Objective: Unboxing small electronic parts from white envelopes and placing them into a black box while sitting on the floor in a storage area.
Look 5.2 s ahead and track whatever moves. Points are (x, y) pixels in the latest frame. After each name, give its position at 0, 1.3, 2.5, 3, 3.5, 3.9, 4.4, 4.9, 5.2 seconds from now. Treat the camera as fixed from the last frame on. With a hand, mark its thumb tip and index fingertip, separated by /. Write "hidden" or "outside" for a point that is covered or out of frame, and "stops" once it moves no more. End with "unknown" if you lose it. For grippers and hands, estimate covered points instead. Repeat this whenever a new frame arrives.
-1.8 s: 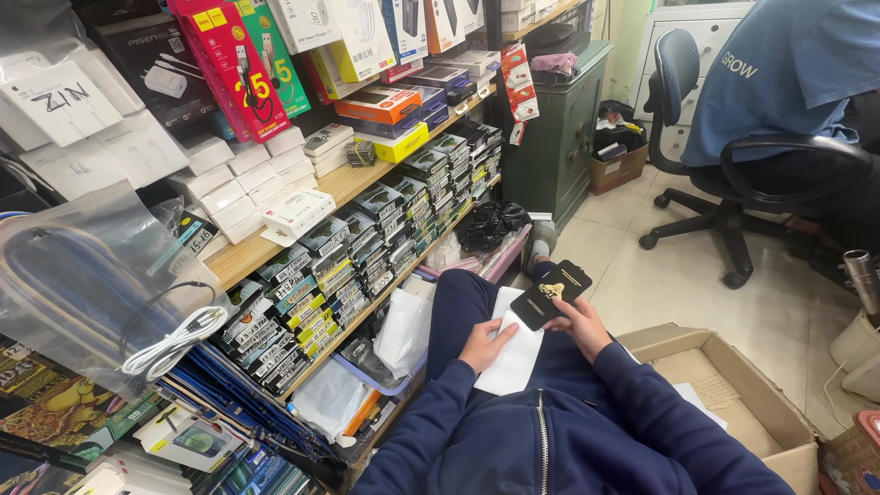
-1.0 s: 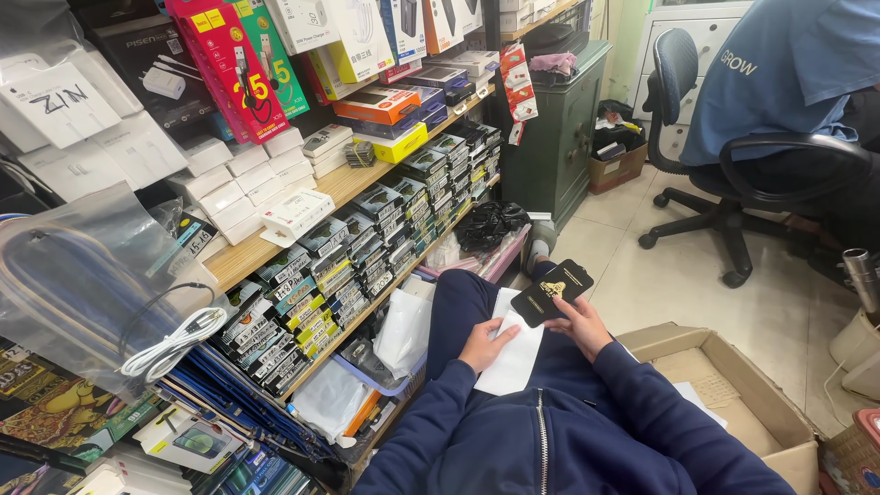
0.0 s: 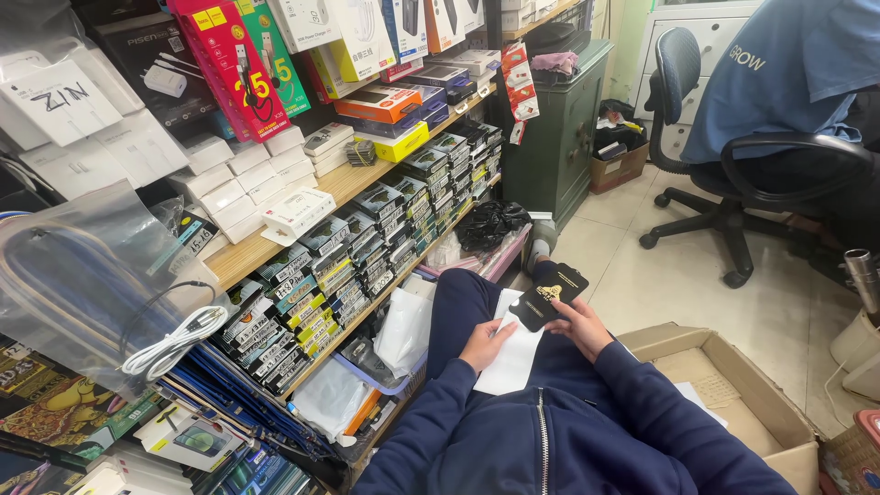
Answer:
black screen protectors with gold logo: (549, 294) (544, 295) (543, 296) (552, 290) (567, 277) (560, 280) (555, 283) (548, 292) (542, 297)
right hand: (553, 301)/(553, 298) (545, 307)/(547, 294) (545, 308)/(547, 295) (553, 301)/(554, 290) (565, 291)/(568, 281) (556, 296)/(560, 286) (550, 300)/(552, 291) (548, 310)/(549, 306) (545, 317)/(546, 312)

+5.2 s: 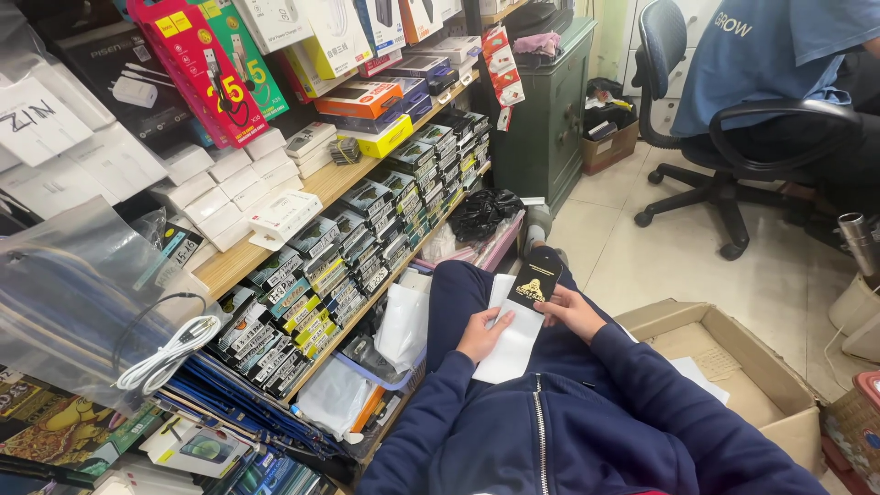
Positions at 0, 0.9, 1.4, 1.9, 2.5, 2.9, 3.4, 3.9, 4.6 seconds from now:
white paper envelope: (509, 342) (508, 342) (509, 337) (511, 337) (516, 332) (575, 307) (683, 372) hidden hidden
stack of white envelopes: (499, 292) (499, 292) (498, 293) (499, 295) (501, 294) (516, 326) stops
left hand: (514, 313)/(512, 314) (517, 316)/(516, 318) (517, 316)/(515, 322) (518, 316)/(517, 322) (512, 315)/(514, 317) (512, 319)/(527, 325) (513, 324)/(528, 327) (508, 321)/(522, 325) (504, 325)/(520, 324)
right hand: (537, 306)/(538, 300) (538, 306)/(557, 258) (535, 306)/(556, 256) (533, 312)/(537, 276) (536, 307)/(536, 292) (601, 285)/(601, 273) (718, 380)/(729, 366) (712, 434)/(710, 434) (697, 405)/(705, 413)

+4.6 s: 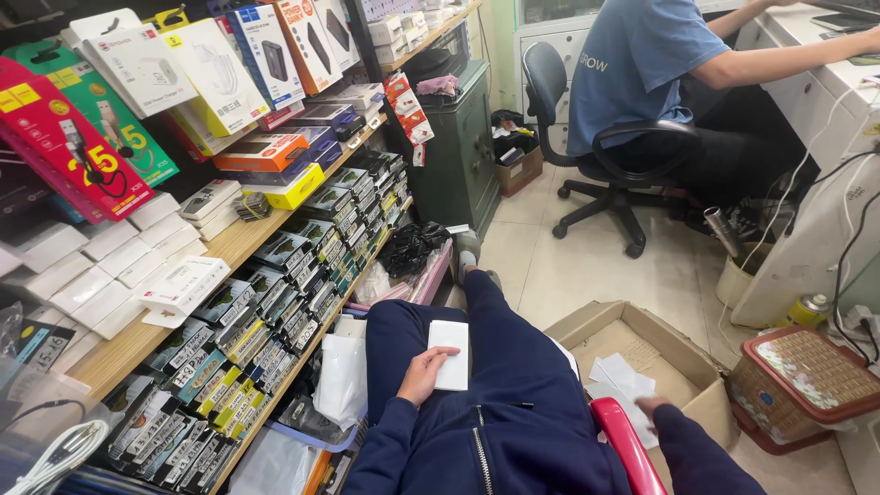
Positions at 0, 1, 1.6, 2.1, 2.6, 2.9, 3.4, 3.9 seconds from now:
stack of white envelopes: (448, 355) (447, 348) (451, 352) (445, 354) (444, 330) stops
white paper envelope: hidden hidden (460, 350) (464, 331) (465, 347) (465, 350) (465, 350) (460, 344)
black screen protectors with gold logo: hidden hidden hidden hidden hidden hidden (489, 298) (514, 288)
left hand: (443, 357)/(458, 353) (449, 359)/(457, 344) (458, 362)/(458, 337) (451, 351)/(443, 328) (459, 356)/(459, 348) (460, 356)/(459, 350) (460, 355)/(458, 351) (450, 348)/(450, 346)
right hand: (632, 399)/(641, 405) (470, 330)/(469, 315) (473, 324)/(477, 313) (486, 308)/(490, 301) (486, 307)/(483, 311) (481, 314)/(481, 316) (487, 303)/(491, 307) (524, 280)/(530, 290)

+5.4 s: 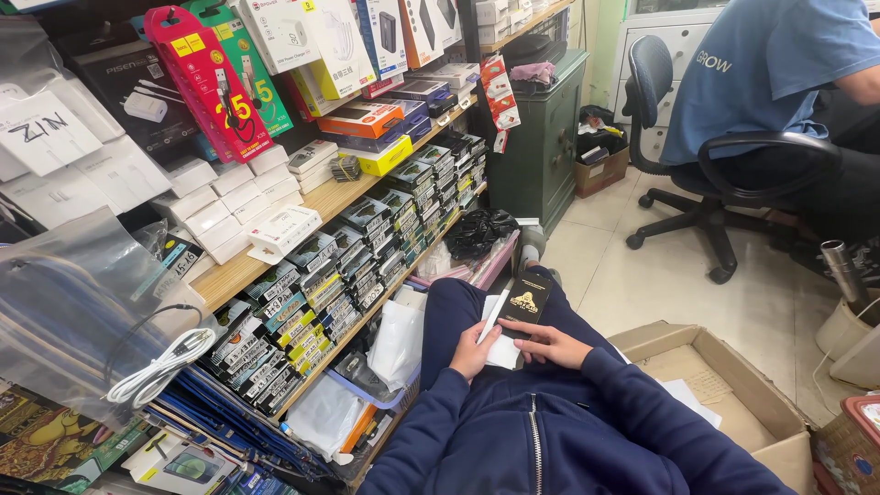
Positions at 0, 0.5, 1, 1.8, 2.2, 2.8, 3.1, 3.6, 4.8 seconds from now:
right hand: (519, 342)/(504, 321) (538, 303)/(540, 280) (520, 331)/(515, 302) (536, 305)/(545, 278) (518, 341)/(512, 307) (524, 322)/(520, 299) (537, 305)/(552, 275) (519, 346)/(506, 316) (521, 341)/(509, 319)

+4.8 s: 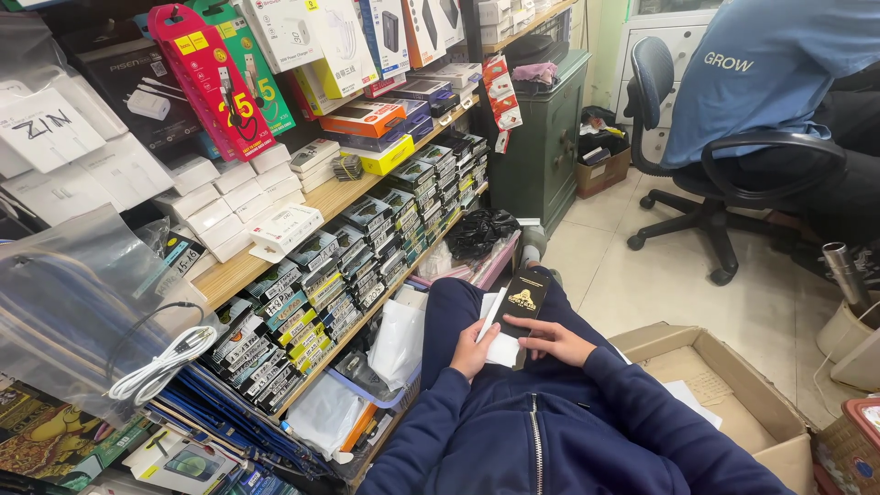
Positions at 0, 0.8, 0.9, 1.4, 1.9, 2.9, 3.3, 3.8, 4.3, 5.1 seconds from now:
right hand: (522, 342)/(510, 319) (532, 313)/(529, 292) (536, 309)/(540, 282) (520, 340)/(513, 308) (524, 319)/(524, 292) (524, 319)/(524, 293) (519, 339)/(509, 315) (524, 316)/(530, 282) (518, 343)/(505, 323) (521, 330)/(519, 294)

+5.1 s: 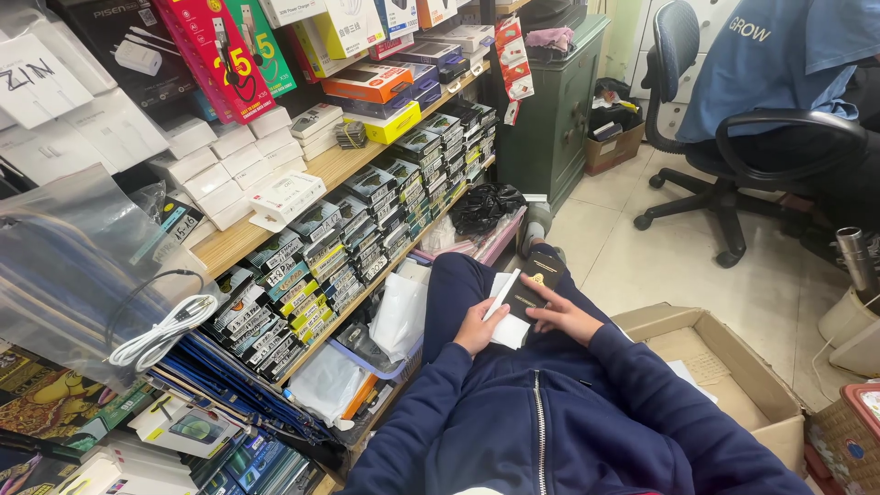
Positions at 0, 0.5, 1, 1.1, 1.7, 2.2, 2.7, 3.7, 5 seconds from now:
stack of white envelopes: (509, 326) (508, 325) (508, 329) (508, 327) (507, 324) (508, 326) (510, 327) (511, 330) (506, 283)
white paper envelope: (500, 296) (499, 294) (504, 297) (504, 296) (498, 293) (500, 294) (503, 296) (508, 293) (511, 329)
black screen protectors with gold logo: (533, 289) (532, 283) (537, 292) (536, 291) (531, 282) (531, 288) (534, 289) (539, 286) (568, 261)
right hand: (525, 311)/(525, 274) (529, 308)/(519, 298) (538, 288)/(558, 256) (535, 293)/(547, 260) (528, 320)/(515, 313) (536, 293)/(539, 265) (528, 304)/(532, 268) (538, 291)/(541, 291) (564, 273)/(567, 268)

